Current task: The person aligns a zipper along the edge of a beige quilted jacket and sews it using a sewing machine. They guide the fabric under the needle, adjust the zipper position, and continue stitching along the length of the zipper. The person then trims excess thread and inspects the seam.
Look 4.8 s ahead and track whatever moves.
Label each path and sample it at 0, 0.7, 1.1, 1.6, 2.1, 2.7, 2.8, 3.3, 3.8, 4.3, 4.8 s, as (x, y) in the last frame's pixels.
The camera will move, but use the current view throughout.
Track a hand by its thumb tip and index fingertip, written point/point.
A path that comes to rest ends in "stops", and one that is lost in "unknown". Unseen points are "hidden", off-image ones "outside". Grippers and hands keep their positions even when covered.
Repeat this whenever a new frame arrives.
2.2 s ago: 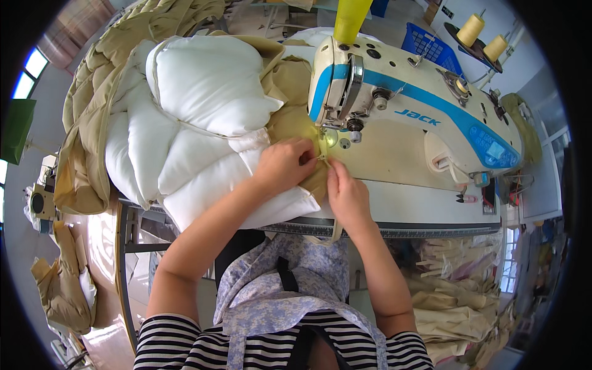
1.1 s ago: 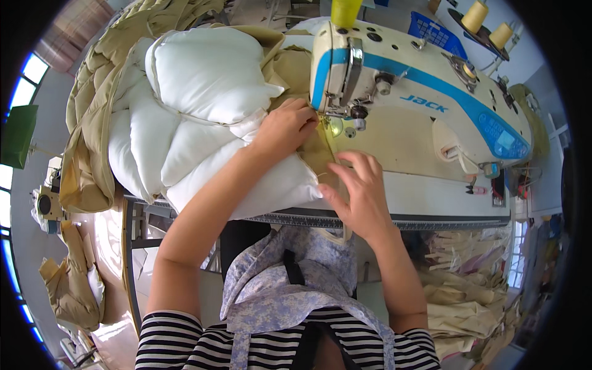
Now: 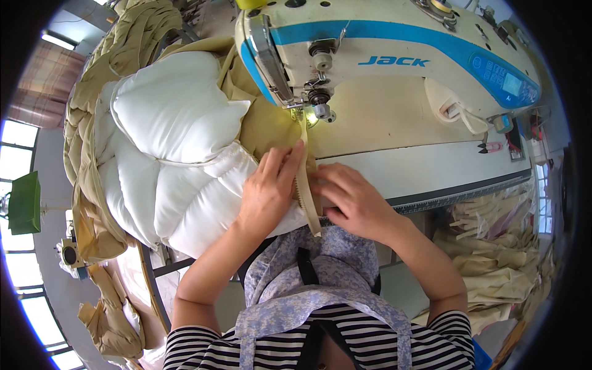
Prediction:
beige quilted jacket with white lining: (185, 157) (192, 152) (184, 155) (181, 162) (191, 157) (193, 149) (194, 145) (178, 155) (188, 151) stops
beige zipper: (304, 185) (311, 177) (306, 181) (312, 178) (332, 183) (348, 179) (352, 179) (326, 190) (298, 182) (306, 177) (308, 177)
left hand: (291, 175)/(300, 145) (298, 179)/(304, 163) (300, 170)/(306, 152) (293, 115)/(285, 109) (296, 110)/(289, 105) (308, 102)/(302, 94) (304, 86)/(300, 78) (304, 184)/(302, 172) (286, 170)/(297, 149) (292, 180)/(301, 162) (296, 177)/(306, 157)
right hand: (322, 201)/(321, 192) (319, 219)/(315, 215) (318, 219)/(316, 215) (320, 214)/(317, 210) (328, 166)/(313, 161) (330, 167)/(320, 160) (330, 168)/(320, 161) (326, 185)/(325, 178) (319, 211)/(313, 200) (318, 223)/(314, 218) (319, 223)/(315, 219)

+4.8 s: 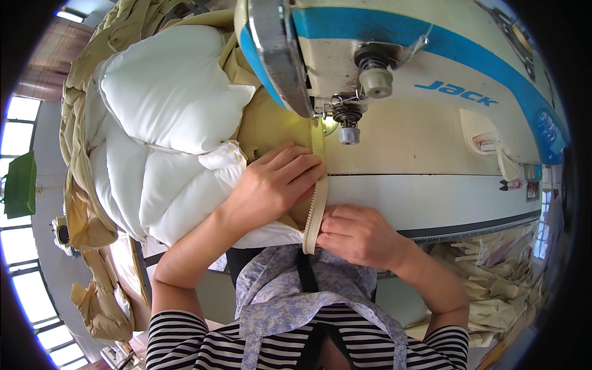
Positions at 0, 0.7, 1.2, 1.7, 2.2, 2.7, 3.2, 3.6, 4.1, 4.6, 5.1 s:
beige quilted jacket with white lining: (180, 148) (166, 127) (169, 154) (185, 202) (188, 192) (188, 189) (185, 194) (185, 185) (185, 176) (190, 178) (192, 171)
beige zipper: (319, 194) (312, 182) (313, 185) (325, 218) (358, 218) (323, 226) (303, 214) (322, 212) (316, 202) (335, 203) (337, 193)
left hand: (305, 187)/(320, 168) (307, 155)/(313, 141) (174, 133)/(168, 136) (298, 293)/(320, 274) (271, 221)/(286, 207) (307, 225)/(319, 214) (293, 211)/(306, 202) (309, 206)/(331, 182) (299, 173)/(313, 165) (310, 179)/(316, 173) (312, 176)/(315, 172)
right hand: (324, 242)/(320, 239) (319, 205)/(313, 200) (319, 199)/(313, 179) (281, 302)/(273, 286) (374, 233)/(334, 235) (320, 269)/(306, 279) (326, 243)/(316, 232) (322, 249)/(313, 244) (322, 253)/(317, 249) (324, 257)/(310, 252) (321, 255)/(311, 251)

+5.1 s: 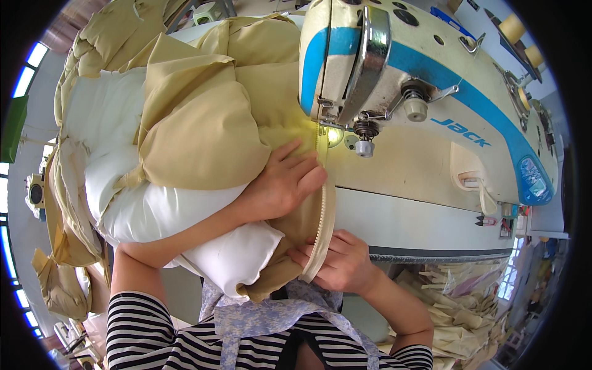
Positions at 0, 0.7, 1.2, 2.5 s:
beige quilted jacket with white lining: (190, 153) (187, 139) (189, 136) (192, 121)
beige zipper: (327, 203) (304, 210) (311, 204) (311, 203)
left hand: (305, 184)/(311, 180) (293, 175)/(305, 165) (298, 170)/(309, 166) (296, 185)/(310, 174)
right hand: (303, 261)/(295, 255) (300, 266)/(293, 258) (296, 266)/(286, 256) (302, 247)/(299, 242)

